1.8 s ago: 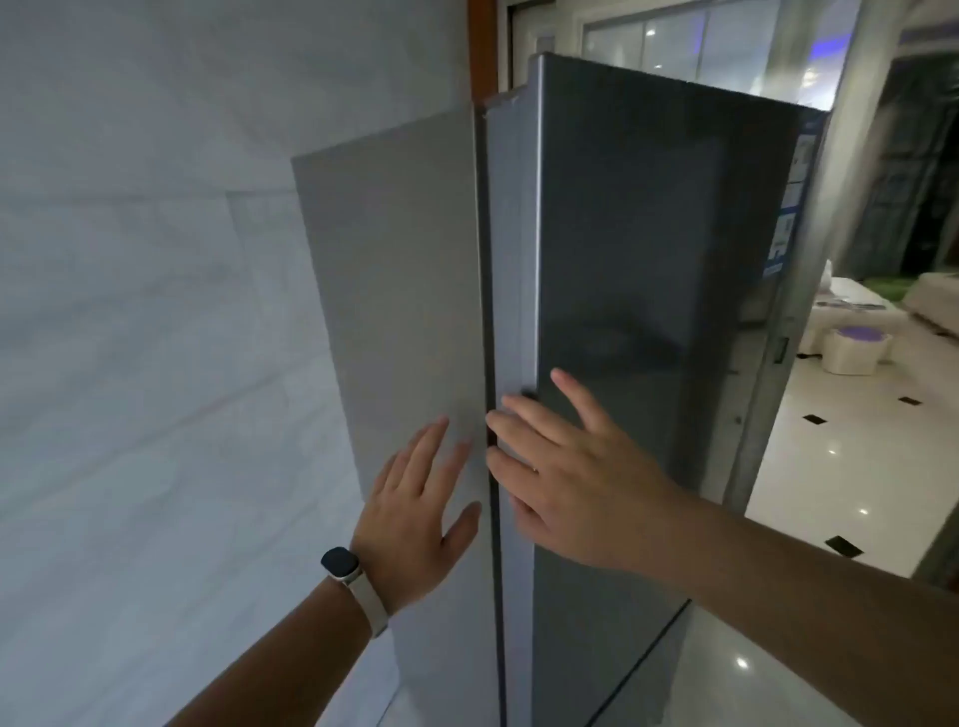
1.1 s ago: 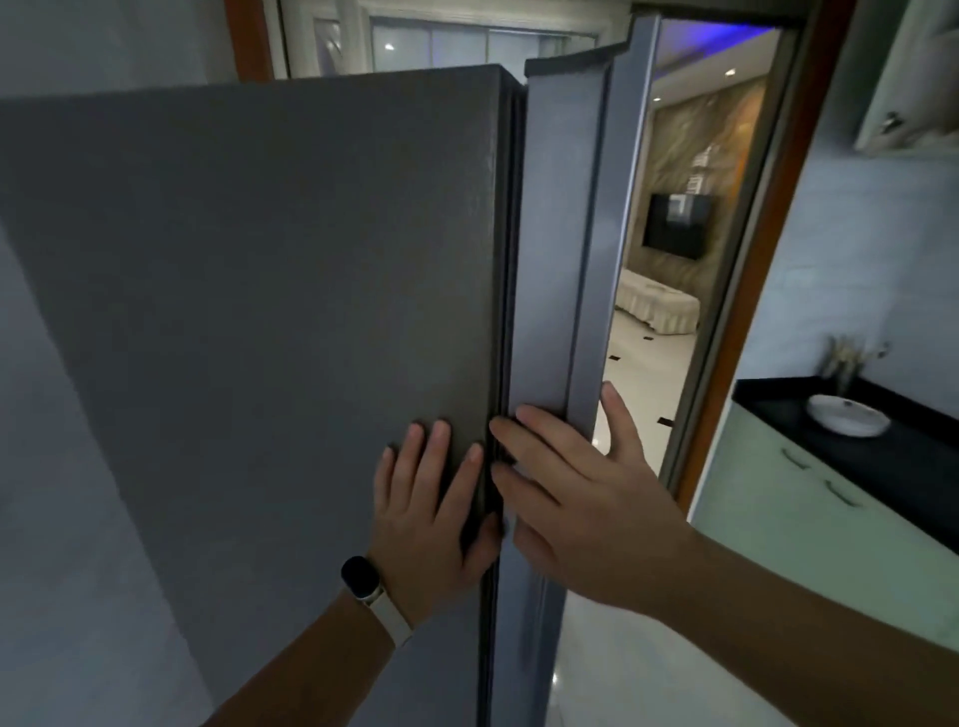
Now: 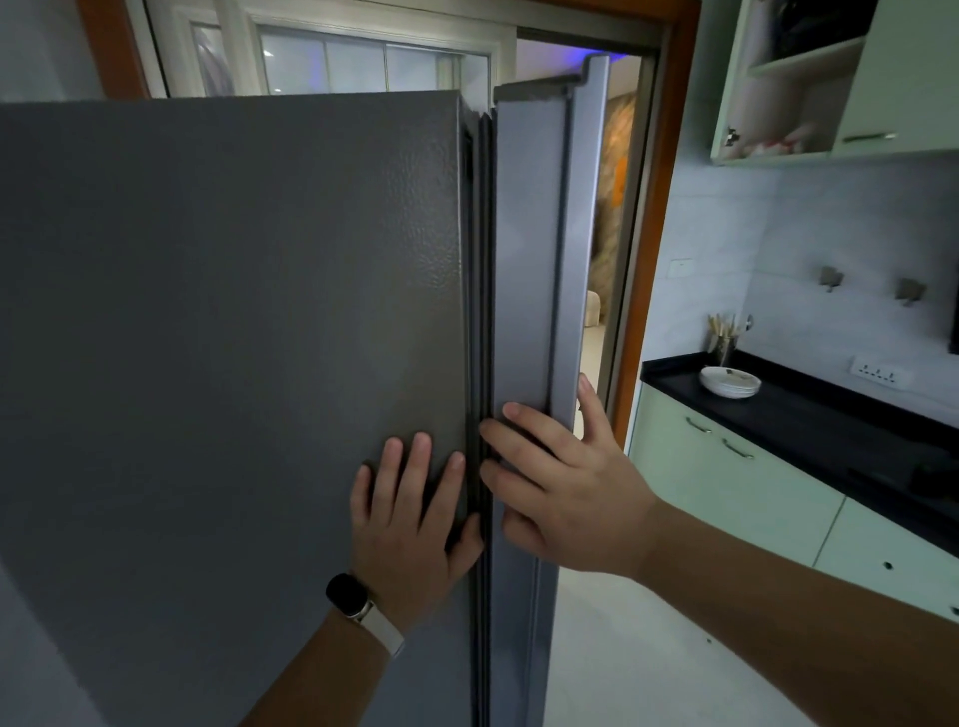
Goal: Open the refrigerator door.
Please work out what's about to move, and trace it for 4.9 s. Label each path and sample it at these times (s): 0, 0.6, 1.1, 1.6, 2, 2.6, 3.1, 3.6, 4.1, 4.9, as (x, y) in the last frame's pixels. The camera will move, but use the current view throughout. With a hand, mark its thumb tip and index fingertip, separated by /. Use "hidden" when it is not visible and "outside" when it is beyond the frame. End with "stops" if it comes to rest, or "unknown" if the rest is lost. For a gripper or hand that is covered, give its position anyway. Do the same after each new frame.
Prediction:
gray refrigerator door: (536, 397) (612, 403) (610, 388) (615, 372) (589, 365) (576, 360) (568, 347) (528, 346) (534, 360) (534, 360)
left hand: (473, 501)/(453, 444) (536, 490)/(538, 435) (725, 368)/(714, 303) (818, 349)/(802, 293) (783, 328)/(778, 278) (722, 299)/(731, 265) (698, 286)/(703, 257) (676, 281)/(681, 253) (676, 295)/(682, 264) (566, 416)/(533, 404)
right hand: (506, 486)/(491, 454) (655, 487)/(639, 455) (792, 454)/(792, 412) (842, 458)/(821, 419) (799, 453)/(778, 418) (713, 408)/(694, 379) (687, 377)/(678, 362) (673, 360)/(663, 348) (663, 364)/(655, 349) (598, 384)/(575, 379)

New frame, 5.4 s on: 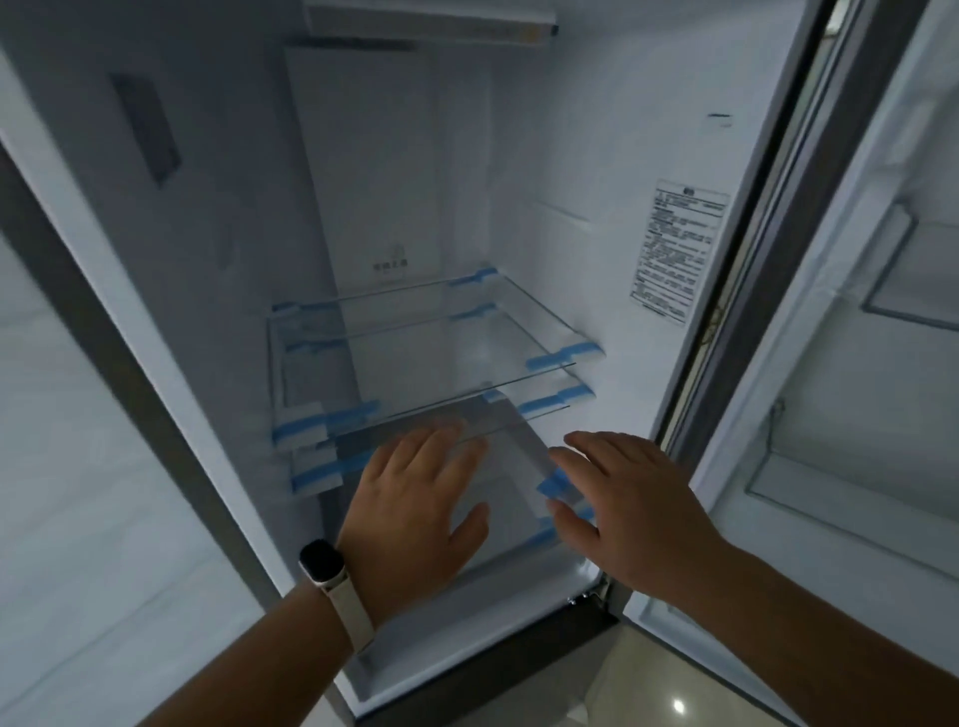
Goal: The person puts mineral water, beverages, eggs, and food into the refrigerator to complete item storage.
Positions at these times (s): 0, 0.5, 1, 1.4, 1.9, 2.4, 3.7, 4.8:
left hand: (478, 507)/(472, 448) (311, 617)/(296, 544) outside unknown
right hand: (554, 501)/(560, 462) (365, 571)/(356, 513) outside outside unknown

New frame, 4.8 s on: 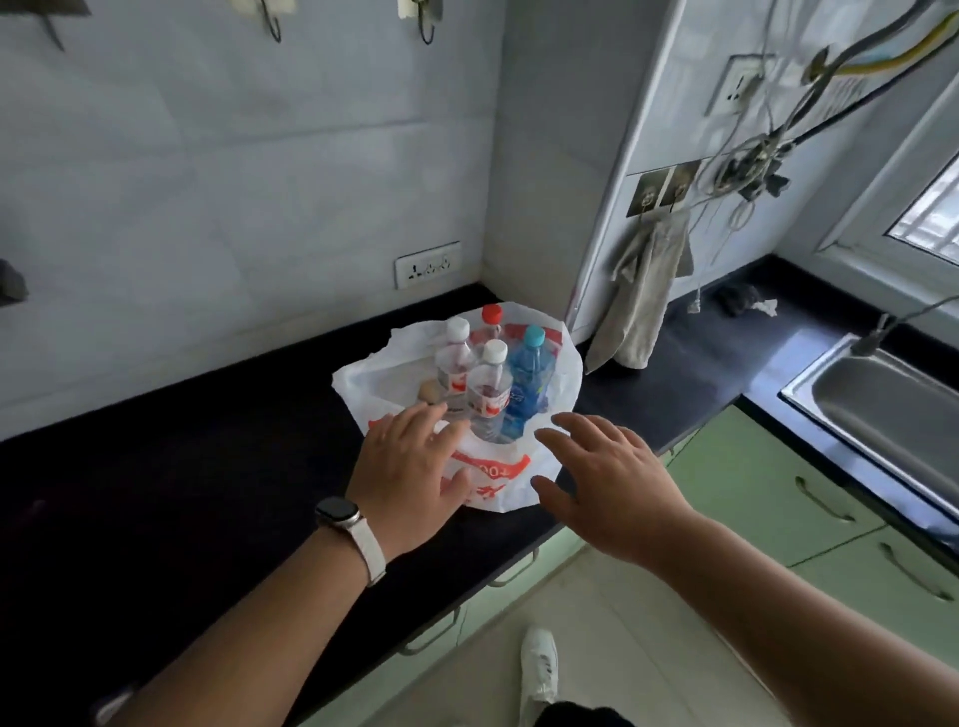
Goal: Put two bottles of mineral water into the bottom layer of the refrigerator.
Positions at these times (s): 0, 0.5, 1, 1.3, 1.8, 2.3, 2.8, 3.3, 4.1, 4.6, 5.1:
clear water bottle with white cap: (457, 375) (457, 375) (457, 375) (453, 366) (452, 363) (452, 361) (435, 314) (337, 399) outside hidden hidden
clear water bottle with white cap: (489, 396) (489, 396) (489, 396) (481, 397) (474, 409) (487, 413) (493, 348) (406, 393) outside hidden hidden
left hand: (466, 472)/(458, 430) (462, 408)/(447, 383) (464, 358)/(430, 349) (469, 359)/(445, 341) (477, 362)/(454, 348) (474, 358)/(457, 341) (462, 310)/(444, 284) (371, 373)/(333, 357) outside unknown
right hand: (534, 482)/(539, 439) (511, 399)/(511, 360) (490, 387)/(501, 344) (474, 397)/(492, 350) (458, 397)/(484, 380) (472, 411)/(493, 388) (483, 344)/(498, 318) (408, 391)/(403, 356) outside unknown

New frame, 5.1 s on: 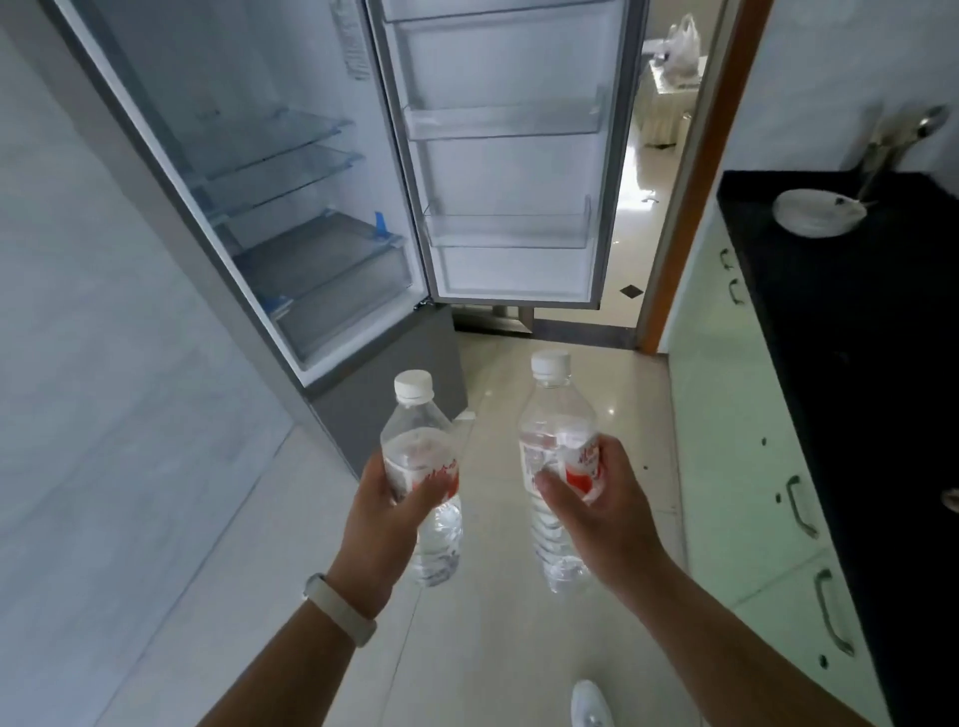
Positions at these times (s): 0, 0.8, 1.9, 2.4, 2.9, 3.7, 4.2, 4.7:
clear water bottle with white cap: (424, 483) (385, 400) (289, 278) (310, 228) (296, 230) (286, 251) stops
clear water bottle with white cap: (560, 472) (483, 363) (350, 246) (356, 203) (335, 196) (319, 225) (315, 225) (311, 231)
left hand: (451, 473)/(432, 446) (407, 376)/(382, 374) (292, 250)/(282, 258) (321, 200)/(306, 210) (310, 206)/(289, 213) (299, 244)/(277, 233) (301, 244)/(276, 233) (296, 262)/(279, 225)
right hand: (537, 477)/(564, 452) (468, 371)/(483, 351) (337, 247)/(346, 234) (344, 201)/(352, 192) (326, 199)/(328, 185) (311, 233)/(314, 216) (309, 236)/(309, 216) (314, 239)/(303, 217)

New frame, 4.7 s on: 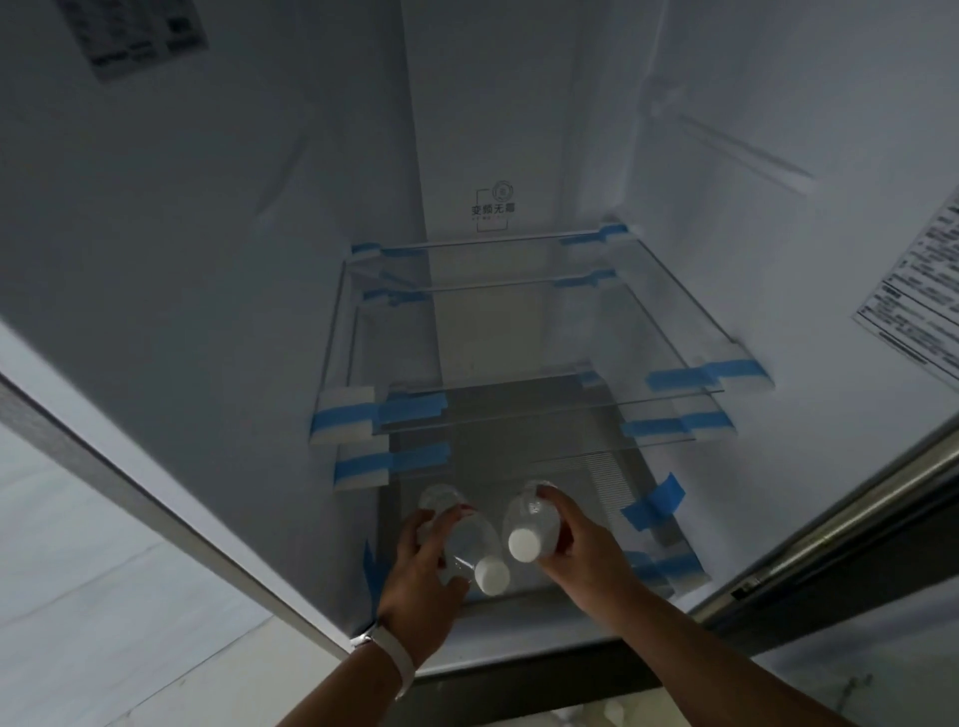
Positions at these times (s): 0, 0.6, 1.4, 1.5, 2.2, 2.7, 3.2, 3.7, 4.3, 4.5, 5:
clear water bottle with white cap: (462, 537) (476, 543) (473, 526) (471, 520) (446, 449) (442, 443) (444, 448) (444, 448) (444, 448) (444, 448) hidden
clear water bottle with white cap: (532, 519) (519, 527) (518, 518) (516, 512) (483, 444) (484, 438) (486, 443) (486, 443) (486, 443) (486, 443) hidden
left hand: (468, 576)/(475, 515) (452, 585)/(483, 529) (502, 621)/(485, 535) (495, 604)/(482, 526) (452, 507)/(449, 463) (458, 508)/(452, 460) (483, 555)/(479, 508) (461, 671)/(442, 600) outside outside unknown
right hand: (526, 548)/(533, 489) (551, 552)/(517, 499) (528, 605)/(533, 519) (526, 598)/(530, 512) (485, 502)/(499, 442) (503, 493)/(505, 450) (517, 533)/(517, 489) (515, 632)/(498, 566) outside outside unknown

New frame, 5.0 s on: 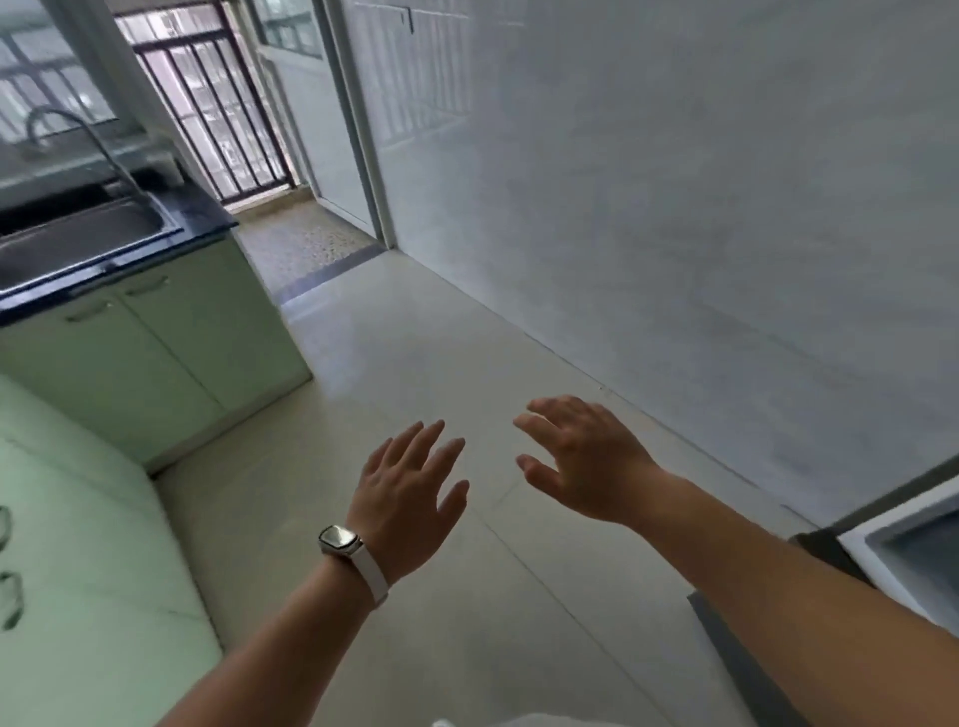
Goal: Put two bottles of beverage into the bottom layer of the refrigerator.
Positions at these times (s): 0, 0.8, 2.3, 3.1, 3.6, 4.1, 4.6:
left hand: (461, 484)/(453, 447) (46, 576)/(39, 547) outside outside outside outside outside
right hand: (525, 461)/(529, 433) (74, 507)/(95, 474) outside outside outside outside outside

